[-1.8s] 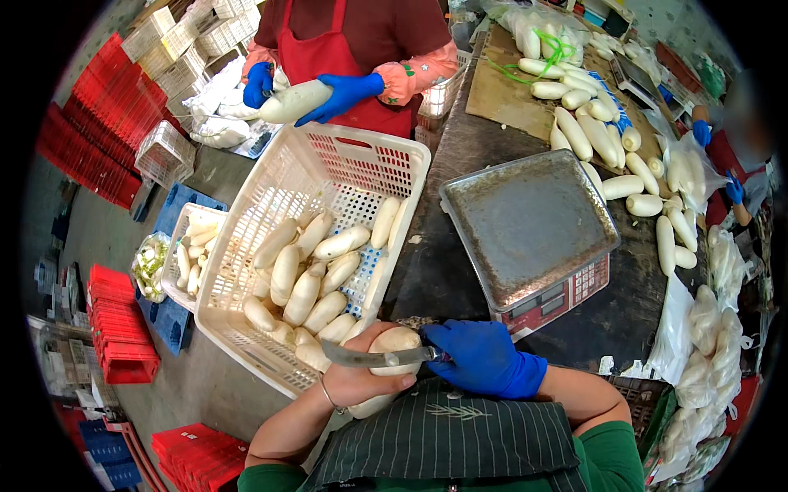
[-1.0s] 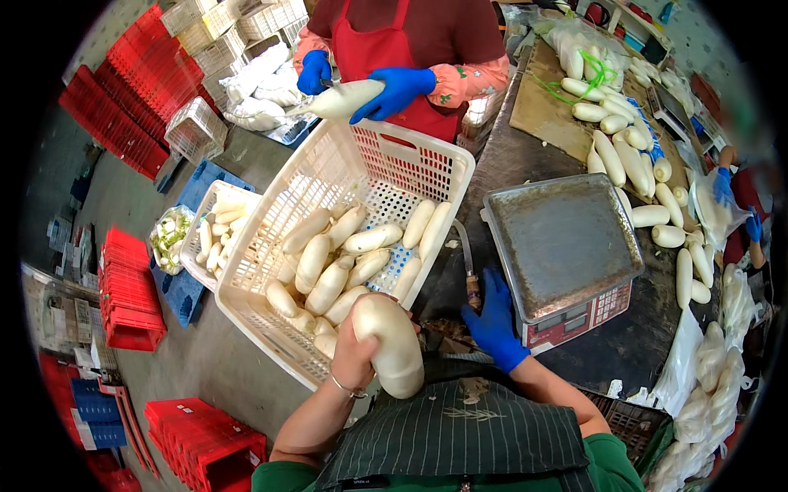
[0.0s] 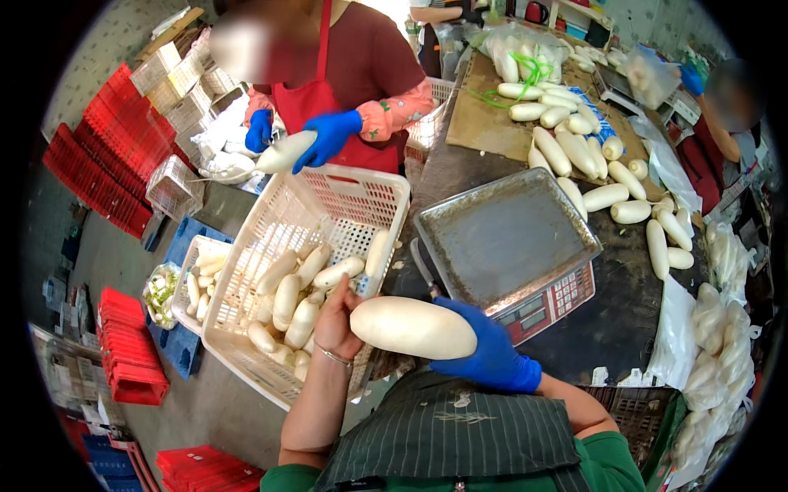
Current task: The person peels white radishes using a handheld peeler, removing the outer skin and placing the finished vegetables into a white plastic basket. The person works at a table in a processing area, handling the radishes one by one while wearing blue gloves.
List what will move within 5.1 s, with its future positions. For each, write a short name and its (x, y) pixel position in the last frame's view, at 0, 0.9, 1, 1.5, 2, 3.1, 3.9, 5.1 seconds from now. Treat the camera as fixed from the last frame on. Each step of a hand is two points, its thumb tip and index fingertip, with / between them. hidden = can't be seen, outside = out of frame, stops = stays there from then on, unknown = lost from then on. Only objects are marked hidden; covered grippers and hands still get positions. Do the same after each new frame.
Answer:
large thick white radish: (414, 328) (434, 305) (440, 309) (434, 315) (434, 315) hidden hidden hidden
left hand: (334, 279)/(343, 308) (367, 270)/(389, 265) (374, 272)/(399, 268) (380, 288)/(405, 289) (343, 268)/(382, 275) (423, 315)/(422, 310) (293, 339)/(286, 333) (329, 302)/(351, 287)
right hand: (438, 359)/(444, 304) (481, 316)/(462, 298) (489, 307)/(463, 304) (496, 301)/(457, 296) (496, 301)/(461, 299) (637, 188)/(635, 189) (595, 249)/(590, 234) (438, 313)/(429, 284)

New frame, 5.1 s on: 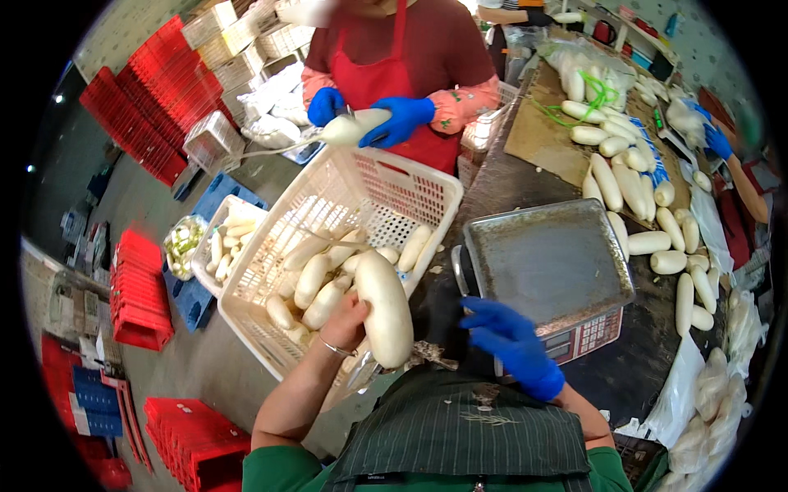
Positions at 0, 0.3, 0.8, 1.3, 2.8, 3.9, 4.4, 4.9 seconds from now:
plump white radish: (384, 309) (446, 318) (438, 318) (459, 314) hidden hidden hidden hidden
smooth oval white radish: hidden hidden hidden hidden (278, 312) (441, 339) (428, 345) (440, 357)
left hand: (365, 301)/(387, 286) (424, 326)/(422, 311) (427, 330)/(440, 299) (449, 342)/(440, 306) (306, 313)/(300, 305) (412, 360)/(433, 329) (418, 367)/(400, 320) (443, 367)/(428, 314)
right hand: (475, 335)/(471, 301) (456, 340)/(435, 322) (469, 329)/(435, 344) (494, 315)/(451, 325) (455, 352)/(446, 352) (444, 359)/(443, 300) (441, 370)/(440, 309) (454, 374)/(428, 360)

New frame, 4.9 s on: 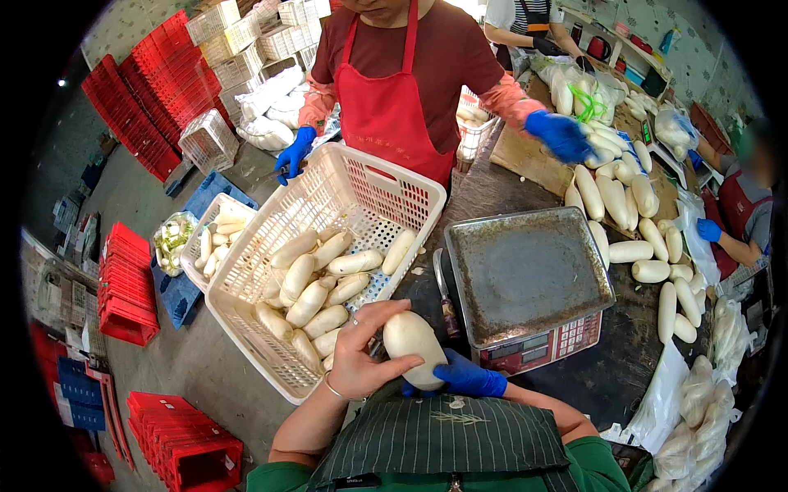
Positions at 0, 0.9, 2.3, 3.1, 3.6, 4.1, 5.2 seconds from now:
smooth oval white radish: (415, 349) (607, 248) hidden (657, 362) (655, 354) (681, 270) hidden
long white radish with forked root: hidden hidden hidden hidden (253, 310) (336, 287) (347, 347)
left hand: (417, 360)/(404, 307) (333, 299)/(331, 292) (283, 306)/(279, 304) (271, 321)/(269, 309) (231, 308)/(230, 305) (274, 310)/(293, 294) (367, 351)/(344, 319)
right hand: (429, 369)/(405, 356) (616, 255)/(585, 243) (630, 278)/(628, 266) (628, 338)/(649, 344) (647, 363)/(656, 370) (655, 258)/(654, 247) (412, 321)/(428, 284)

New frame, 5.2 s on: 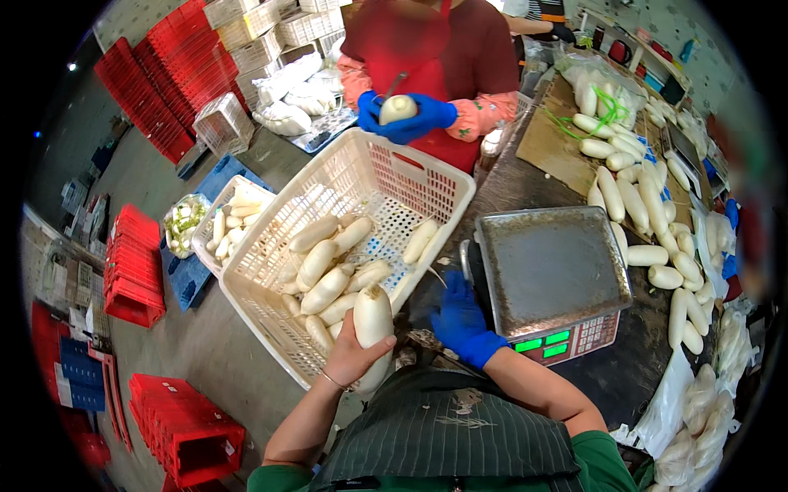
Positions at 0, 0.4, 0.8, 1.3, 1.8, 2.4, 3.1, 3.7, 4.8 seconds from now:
curved knife with purple handle: (465, 262) (451, 282) (437, 313) (398, 328) (396, 329) (457, 293) (464, 292) stops
long white radish with forked root: (373, 335) (354, 329) (362, 320) (377, 340) (392, 344) (366, 343) (402, 308) (605, 272) hidden
left hand: (394, 339)/(371, 305) (361, 315)/(358, 301) (348, 281)/(379, 293) (398, 350)/(385, 310) (401, 374)/(391, 327) (378, 373)/(370, 323) (346, 272)/(405, 262) (386, 257)/(397, 269) (286, 290)/(283, 293)
right hand: (436, 310)/(454, 274) (464, 307)/(473, 274) (445, 339)/(436, 331) (430, 344)/(423, 324) (429, 347)/(429, 333) (443, 319)/(445, 311) (420, 362)/(418, 325) (619, 302)/(595, 286) (586, 291)/(585, 275)

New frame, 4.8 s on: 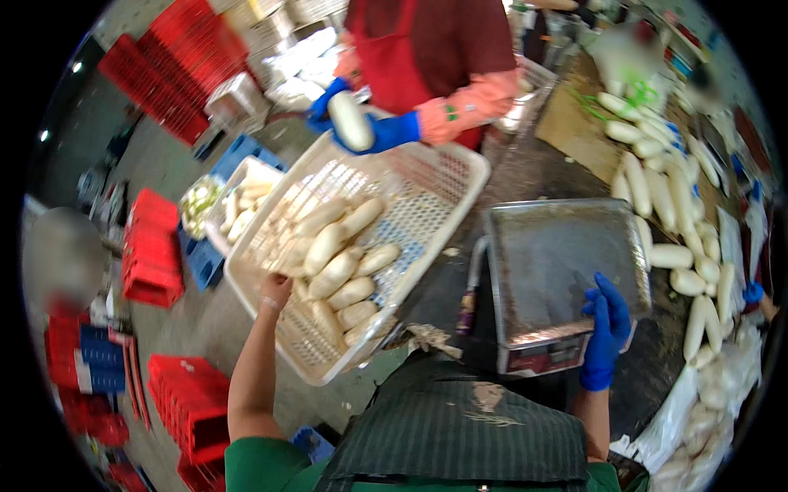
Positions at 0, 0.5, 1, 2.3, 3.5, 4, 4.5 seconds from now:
tapered white radish with short root: hidden (342, 274) (355, 263) (664, 277) hidden hidden hidden
white radish with thin curved root: hidden hidden hidden hidden hidden (354, 292) (363, 265)
left hand: (292, 278)/(290, 280) (338, 297)/(322, 285) (342, 258)/(370, 273) (411, 336)/(410, 338) (320, 302)/(313, 297) (346, 290)/(336, 275) (343, 280)/(333, 232)
right hand: (599, 298)/(600, 279) (542, 308)/(539, 291) (459, 318)/(453, 298) (687, 282)/(670, 257) (662, 288)/(665, 274) (529, 296)/(528, 273) (421, 308)/(414, 284)

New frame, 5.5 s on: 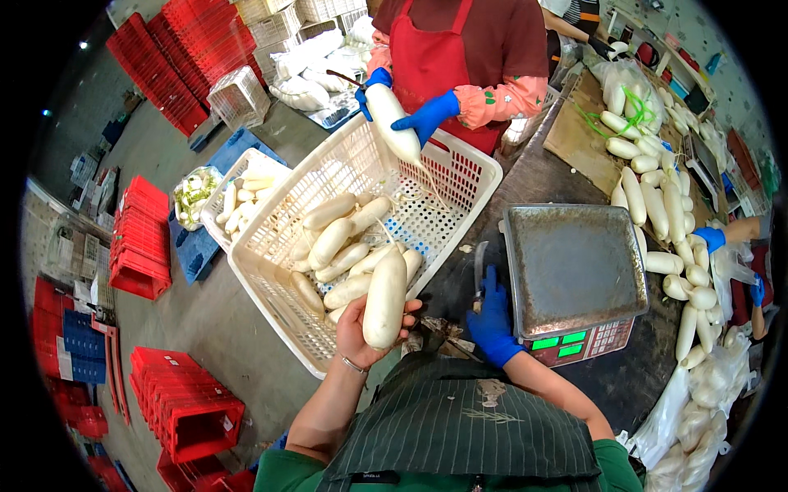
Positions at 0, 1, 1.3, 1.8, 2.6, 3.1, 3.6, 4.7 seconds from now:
curved knife with purple handle: (479, 283) (461, 316) (430, 320) (422, 318) (486, 290) stops
white radish with thin curved root: (384, 299) (391, 295) (408, 308) (415, 330) (399, 300) (556, 270) (692, 252) hidden
left hand: (366, 293)/(403, 287) (387, 296)/(396, 276) (417, 334)/(409, 304) (426, 354)/(417, 315) (370, 281)/(411, 274) (407, 287)/(410, 277) (422, 298)/(424, 295) (360, 302)/(345, 282)
right hand: (469, 313)/(491, 272) (463, 333)/(449, 312) (452, 331)/(448, 301) (447, 325)/(446, 304) (460, 310)/(483, 273) (558, 293)/(541, 281) (687, 247)/(693, 248) (582, 285)/(582, 262)

